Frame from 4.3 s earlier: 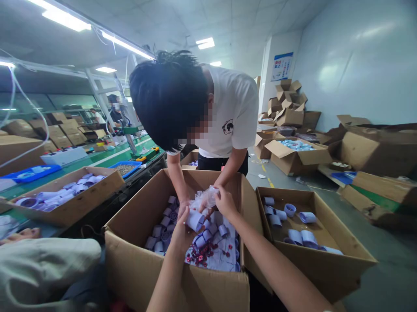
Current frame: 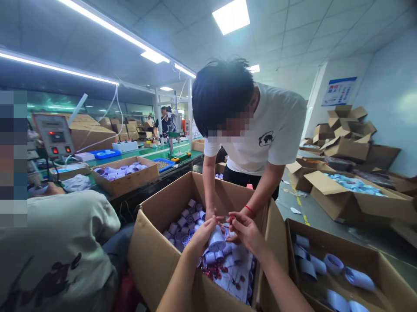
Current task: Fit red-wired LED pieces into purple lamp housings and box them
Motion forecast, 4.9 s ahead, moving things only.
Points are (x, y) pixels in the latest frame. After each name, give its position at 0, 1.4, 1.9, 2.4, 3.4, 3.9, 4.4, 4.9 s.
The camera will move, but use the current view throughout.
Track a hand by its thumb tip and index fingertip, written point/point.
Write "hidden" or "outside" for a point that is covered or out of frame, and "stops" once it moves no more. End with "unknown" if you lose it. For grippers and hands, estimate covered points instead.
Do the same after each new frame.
purple lamp housing: (216, 237) (210, 237) (221, 254) (227, 274) (242, 290) (241, 282) (243, 281) (257, 281)
red-wired LED piece: (231, 220) (270, 244) (258, 271) outside hidden hidden (237, 275) (256, 284)
left hand: (220, 213)/(223, 221) (205, 215)/(214, 223) (218, 267)/(216, 236) (231, 290)/(229, 252) (243, 303)/(238, 269) (240, 292)/(236, 262) (237, 284)/(220, 245) (253, 288)/(236, 240)
right hand: (230, 217)/(228, 215) (271, 248)/(265, 239) unknown

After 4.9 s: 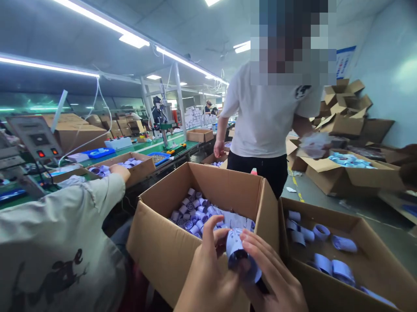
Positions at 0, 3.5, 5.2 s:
purple lamp housing: (241, 253) (322, 248) (322, 248)
left hand: (239, 259)/(224, 220) outside (195, 283)/(196, 248)
right hand: (245, 269)/(242, 246) (246, 297)/(225, 293) unknown

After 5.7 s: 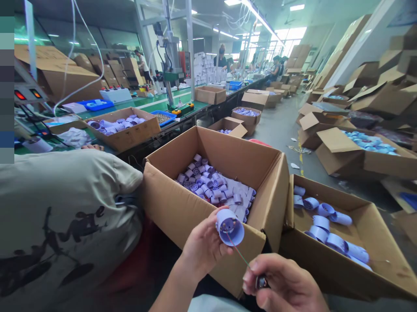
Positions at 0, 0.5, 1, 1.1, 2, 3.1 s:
purple lamp housing: (230, 228) (229, 231) (235, 236) (236, 234) (239, 230) (269, 247)
red-wired LED piece: hidden (261, 268) (237, 249) (238, 245) hidden hidden
left hand: (219, 215)/(228, 209) (220, 216)/(228, 211) (227, 221)/(229, 207) (227, 219)/(231, 209) (245, 229)/(235, 210) (260, 246)/(271, 235)

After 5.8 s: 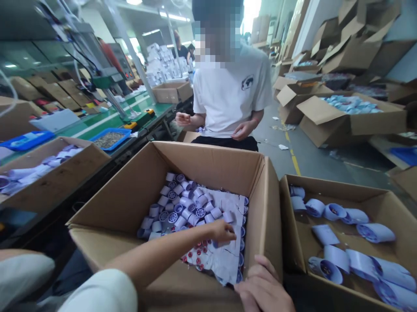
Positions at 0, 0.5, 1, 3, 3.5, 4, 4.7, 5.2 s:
left hand: (237, 239)/(234, 239) outside outside outside/(185, 285) unknown
right hand: (243, 283)/(237, 287) outside unknown

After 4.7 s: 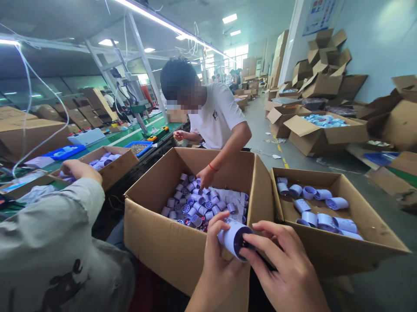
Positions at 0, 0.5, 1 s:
right hand: (249, 244)/(245, 241) (244, 246)/(237, 234) (245, 250)/(238, 229)

